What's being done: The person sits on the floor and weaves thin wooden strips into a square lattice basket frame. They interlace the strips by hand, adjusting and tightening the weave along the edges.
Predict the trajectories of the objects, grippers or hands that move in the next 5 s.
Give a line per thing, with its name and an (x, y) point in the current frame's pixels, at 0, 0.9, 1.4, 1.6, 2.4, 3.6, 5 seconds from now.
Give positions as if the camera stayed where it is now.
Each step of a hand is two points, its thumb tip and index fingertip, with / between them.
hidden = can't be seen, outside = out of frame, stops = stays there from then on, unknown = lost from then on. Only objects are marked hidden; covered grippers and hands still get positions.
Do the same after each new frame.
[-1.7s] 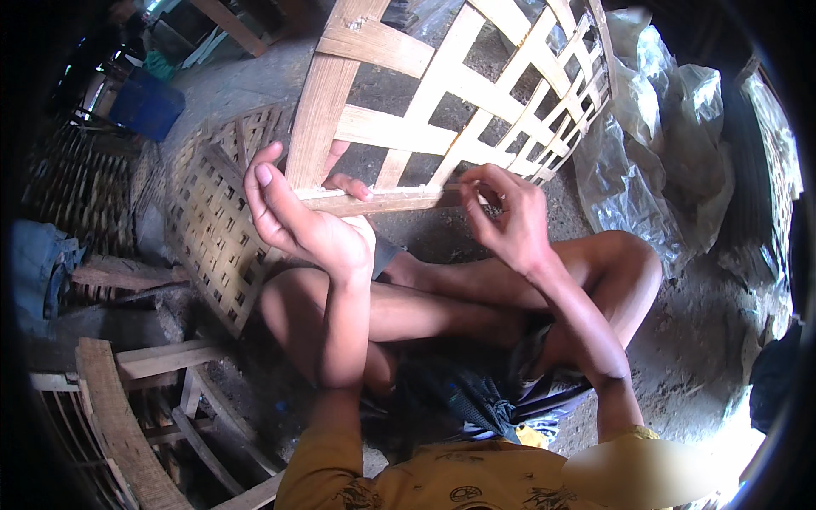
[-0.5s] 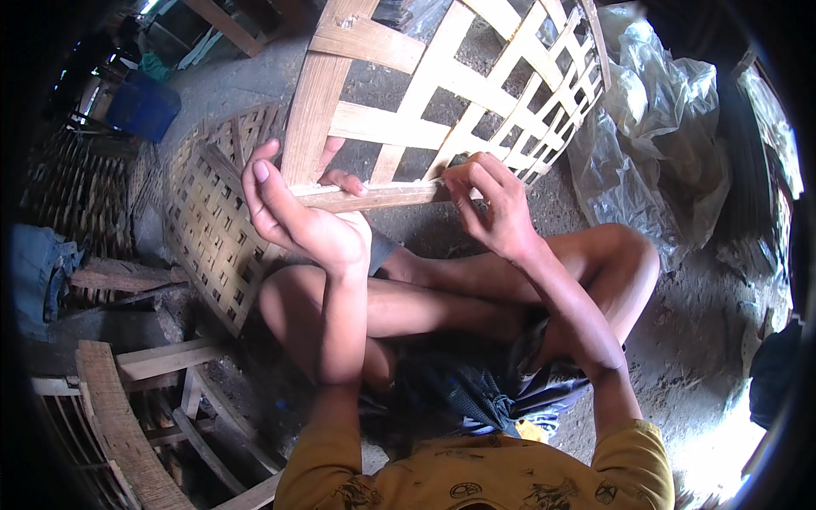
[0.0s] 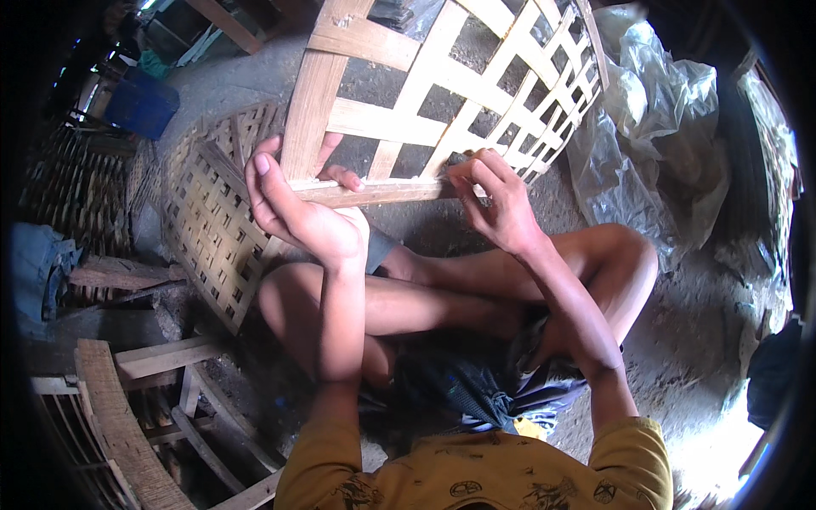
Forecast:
woven bamboo lattice panel: (441, 87) (457, 82) (431, 89) (417, 91) (411, 100) (444, 95) (442, 99)
small thin bamboo slivers: hidden hidden hidden hidden (458, 150) (475, 165) (487, 158)
left hand: (252, 157)/(279, 134) (261, 159)/(315, 110) (409, 164)/(405, 137) (400, 168)/(390, 132) (417, 214)/(412, 193) (374, 189)/(378, 159) (227, 201)/(247, 104)
right hand: (464, 189)/(457, 177) (446, 176)/(437, 184) (441, 176)/(435, 184) (440, 169)/(434, 174) (446, 153)/(454, 144) (458, 156)/(480, 145) (476, 156)/(489, 139)

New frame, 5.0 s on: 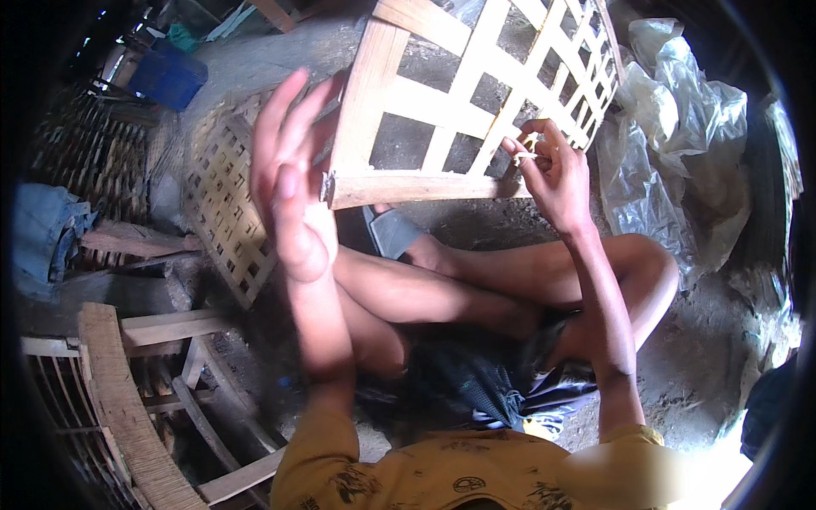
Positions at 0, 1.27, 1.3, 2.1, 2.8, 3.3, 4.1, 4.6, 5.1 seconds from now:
woven bamboo lattice panel: (491, 89) (500, 92) (500, 89) (509, 92) (500, 89) (504, 92) (535, 85) (521, 82) (516, 77)
small thin bamboo slivers: (524, 154) (458, 206) (457, 204) (457, 207) (453, 201) (445, 200) (463, 186) (469, 209) (448, 205)
left hand: (266, 165)/(290, 72) (364, 159)/(387, 71) (366, 159)/(388, 70) (364, 160)/(390, 70) (353, 150)/(378, 68) (349, 147)/(370, 70) (368, 172)/(397, 78) (361, 166)/(391, 75) (364, 164)/(394, 75)
right hand: (513, 151)/(527, 136) (462, 234)/(476, 197) (463, 234)/(474, 198) (471, 213)/(470, 204) (460, 230)/(464, 194) (461, 202)/(457, 195) (473, 203)/(471, 188) (468, 213)/(458, 205) (477, 220)/(459, 203)

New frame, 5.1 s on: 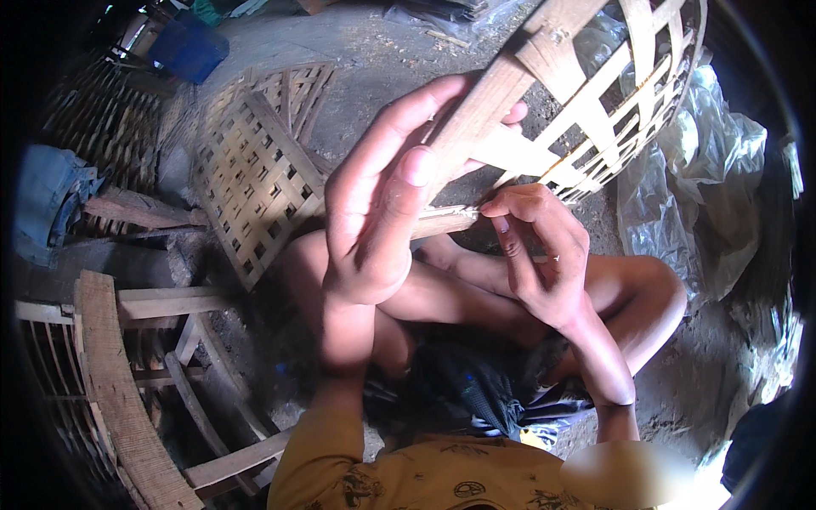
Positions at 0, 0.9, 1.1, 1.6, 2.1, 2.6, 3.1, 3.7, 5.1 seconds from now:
woven bamboo lattice panel: (580, 92) (564, 92) (549, 90) (540, 91) (559, 102) (538, 91) (559, 95) (571, 96) (579, 99)
small thin bamboo slivers: (479, 208) (506, 197) (512, 195) (539, 186) (533, 187) (546, 195) (513, 194) (483, 204) hidden
left hand: (417, 156)/(450, 67) (402, 126)/(439, 58) (385, 124)/(422, 57) (378, 114)/(406, 50) (381, 129)/(412, 54) (374, 110)/(398, 46) (398, 118)/(427, 53) (418, 140)/(446, 56) (440, 144)/(455, 61)
right hand: (506, 227)/(492, 207) (528, 197)/(530, 188) (531, 194)/(529, 189) (550, 190)/(548, 179) (555, 195)/(552, 182) (538, 189)/(537, 182) (526, 220)/(525, 194) (533, 221)/(501, 196) (501, 214)/(537, 170)

